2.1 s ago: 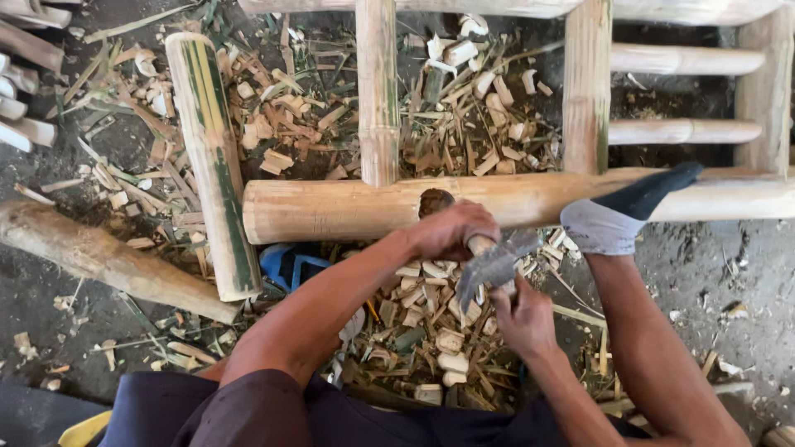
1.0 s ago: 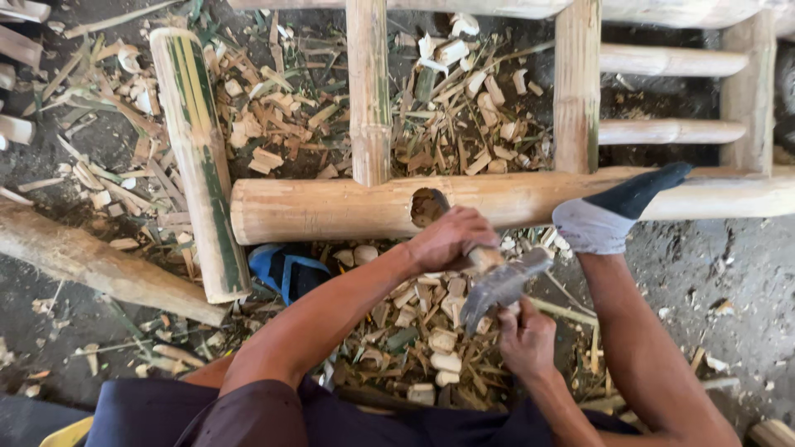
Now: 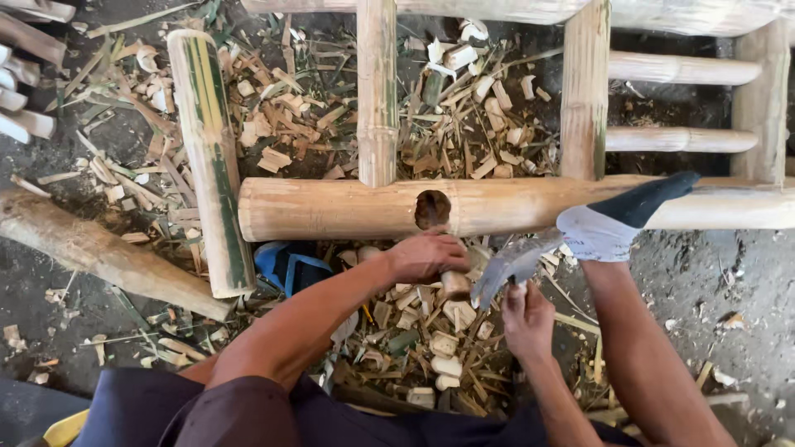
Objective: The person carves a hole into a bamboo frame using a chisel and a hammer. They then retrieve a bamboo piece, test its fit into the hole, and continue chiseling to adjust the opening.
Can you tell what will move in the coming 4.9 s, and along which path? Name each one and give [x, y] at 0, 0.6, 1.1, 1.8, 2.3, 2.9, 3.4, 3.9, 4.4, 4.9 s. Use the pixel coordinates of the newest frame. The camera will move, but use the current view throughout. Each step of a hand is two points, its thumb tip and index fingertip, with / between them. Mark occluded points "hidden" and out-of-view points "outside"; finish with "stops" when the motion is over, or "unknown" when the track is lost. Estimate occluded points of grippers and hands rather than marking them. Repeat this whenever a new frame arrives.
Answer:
claw hammer: [517, 276] [532, 300] [503, 284] [479, 297] [459, 296] [454, 260] [478, 276] [515, 250] [441, 271] [320, 247]
wooden-handled chisel: [445, 258] [475, 241] [464, 231] [433, 252] [434, 248] [429, 222] [435, 224] [432, 236] [452, 303] [452, 303]
left hand: [440, 264]/[469, 268] [480, 258]/[511, 247] [469, 261]/[495, 240] [430, 267]/[448, 261] [436, 247]/[450, 246] [422, 240]/[448, 228] [438, 237]/[447, 211] [447, 206]/[429, 198] [359, 174]/[361, 178] [259, 172]/[200, 163]
right hand: [511, 285]/[505, 291] [529, 309]/[518, 315] [503, 298]/[496, 296] [476, 317]/[483, 292] [452, 320]/[467, 308] [453, 273]/[465, 268] [476, 285]/[479, 270] [495, 246]/[502, 250] [423, 262]/[434, 249] [313, 246]/[334, 233]

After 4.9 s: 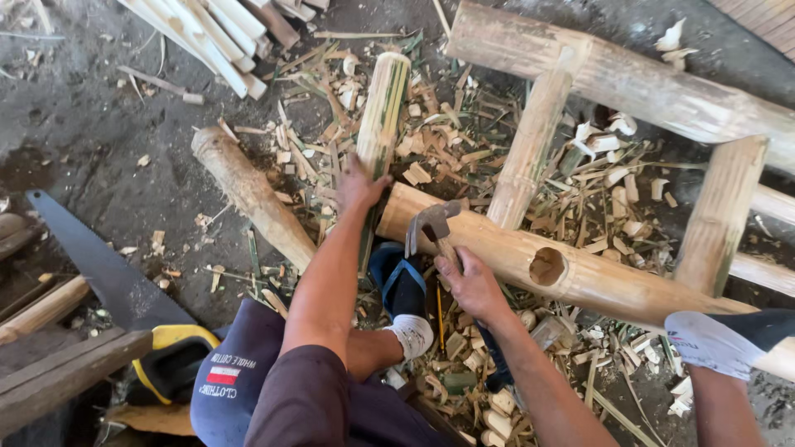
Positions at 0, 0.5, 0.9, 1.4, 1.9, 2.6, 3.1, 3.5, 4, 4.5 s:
claw hammer: [455, 261] [543, 302] [634, 382] [786, 428] outside [746, 341] [568, 332] [554, 382] stops
short green-striped bamboo tube: [375, 155] [446, 117] [656, 217] [675, 257] [690, 248] [689, 265] [654, 249] [626, 257] outside [490, 155]
left hand: [393, 179]/[348, 154] [446, 156]/[425, 118] [632, 280]/[637, 190] [621, 318]/[664, 250] [638, 312]/[661, 197] [675, 313]/[677, 190] [655, 324]/[641, 214] [667, 336]/[679, 231] outside [479, 217]/[463, 96]
right hand: [437, 258]/[448, 253] [536, 299]/[530, 294] [642, 380]/[633, 386] outside/[782, 433] outside [734, 352]/[735, 360] [574, 335]/[583, 341] [669, 261]/[652, 229] [780, 273]/[784, 245] [487, 219]/[475, 213]

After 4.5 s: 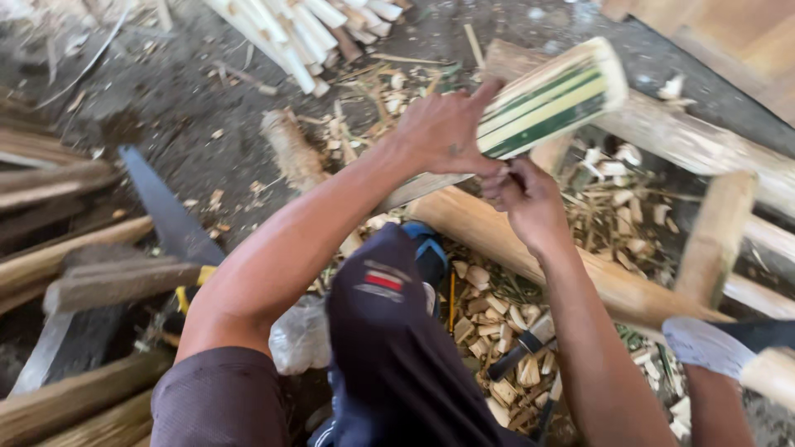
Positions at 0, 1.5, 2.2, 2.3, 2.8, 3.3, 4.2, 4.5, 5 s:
short green-striped bamboo tube: [509, 124] [385, 226] stops
long ladder-like bamboo frame: [711, 242] [711, 242] [721, 234] [718, 233] [652, 166] [644, 181] [640, 169] [611, 138] [618, 127]
left hand: [496, 171]/[493, 78] [510, 230]/[509, 213] [537, 264]/[558, 256] [535, 263]/[555, 255] [457, 192]/[465, 185] [576, 239]/[547, 228] [566, 227]/[540, 243] [514, 200]/[486, 208] [520, 187]/[517, 181]
right hand: [502, 181]/[493, 176] [525, 232]/[520, 232] [650, 316]/[631, 333] [651, 311]/[631, 327] [536, 248]/[539, 267] [671, 309]/[645, 319] [590, 230]/[600, 264] [552, 209]/[558, 239] [585, 228]/[587, 229]

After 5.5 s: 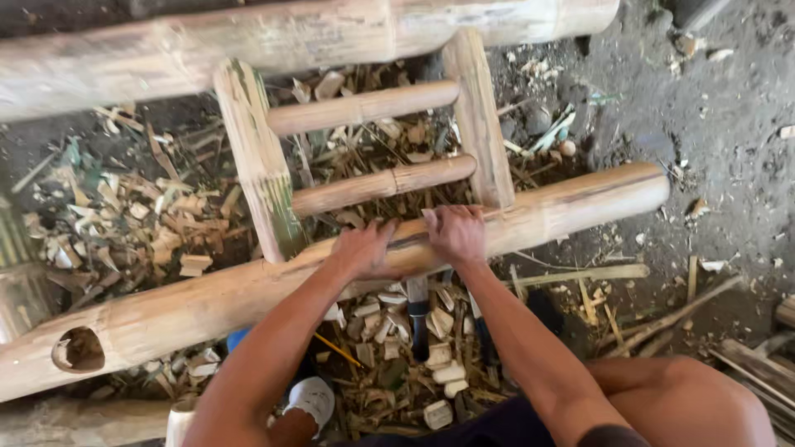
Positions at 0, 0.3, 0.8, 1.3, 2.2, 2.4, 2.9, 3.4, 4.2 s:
long ladder-like bamboo frame: [261, 164] [254, 167] [580, 62] stops
left hand: [401, 284]/[390, 222] [390, 277]/[389, 219] [478, 271]/[465, 261] outside outside outside outside outside outside
right hand: [426, 211]/[436, 218] [428, 208]/[435, 214] [504, 251]/[499, 250] outside outside outside outside outside outside

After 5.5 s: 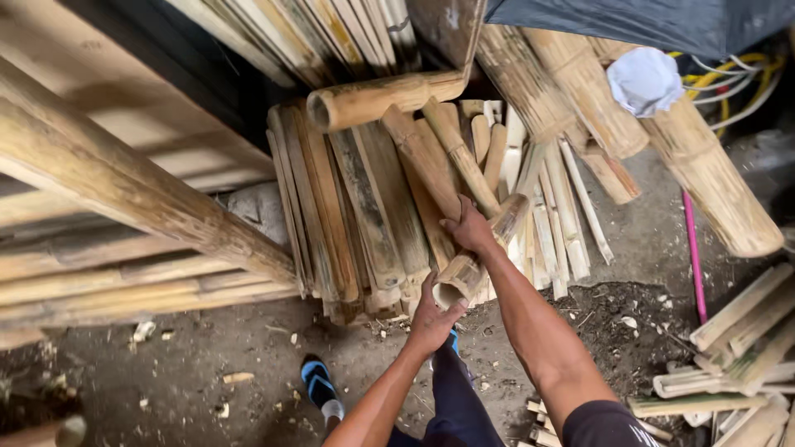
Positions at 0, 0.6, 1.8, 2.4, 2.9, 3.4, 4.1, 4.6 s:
small two-rung bamboo frame: [437, 174] [409, 235] outside outside outside outside outside outside
left hand: [464, 302]/[433, 269] [397, 417]/[377, 360] outside outside outside outside outside outside
right hand: [443, 219]/[462, 192] [401, 294]/[413, 264] outside outside outside outside outside outside

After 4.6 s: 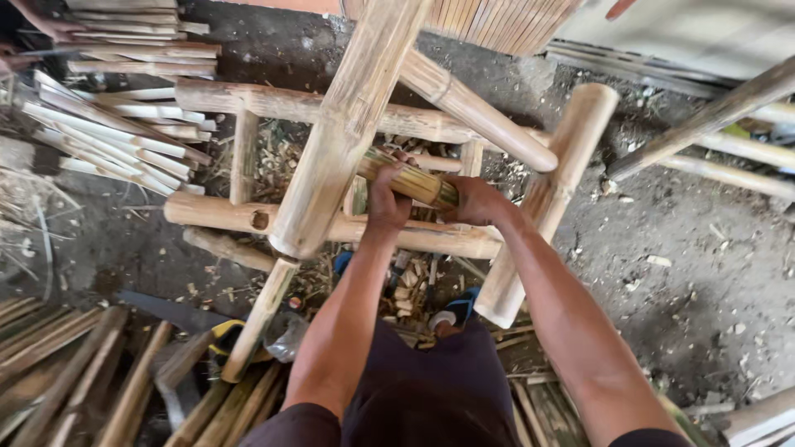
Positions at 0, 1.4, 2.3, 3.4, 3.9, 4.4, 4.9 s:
small two-rung bamboo frame: [441, 155] [457, 193] [435, 243] [420, 235] [423, 232] [425, 245] [424, 254]
yellow pencil: hidden [347, 284] [347, 284] [347, 284] [350, 281] [394, 259] hidden
left hand: [398, 167]/[389, 152] [375, 247]/[354, 191] [396, 217]/[380, 188] [402, 234]/[381, 188] [404, 227]/[381, 185] [399, 240]/[377, 199] [396, 254]/[377, 213]
right hand: [441, 223]/[437, 180] [442, 218]/[449, 200] [403, 241]/[405, 237] [368, 278]/[362, 266] [365, 287]/[368, 287] [409, 242]/[412, 230] [382, 236]/[387, 220]

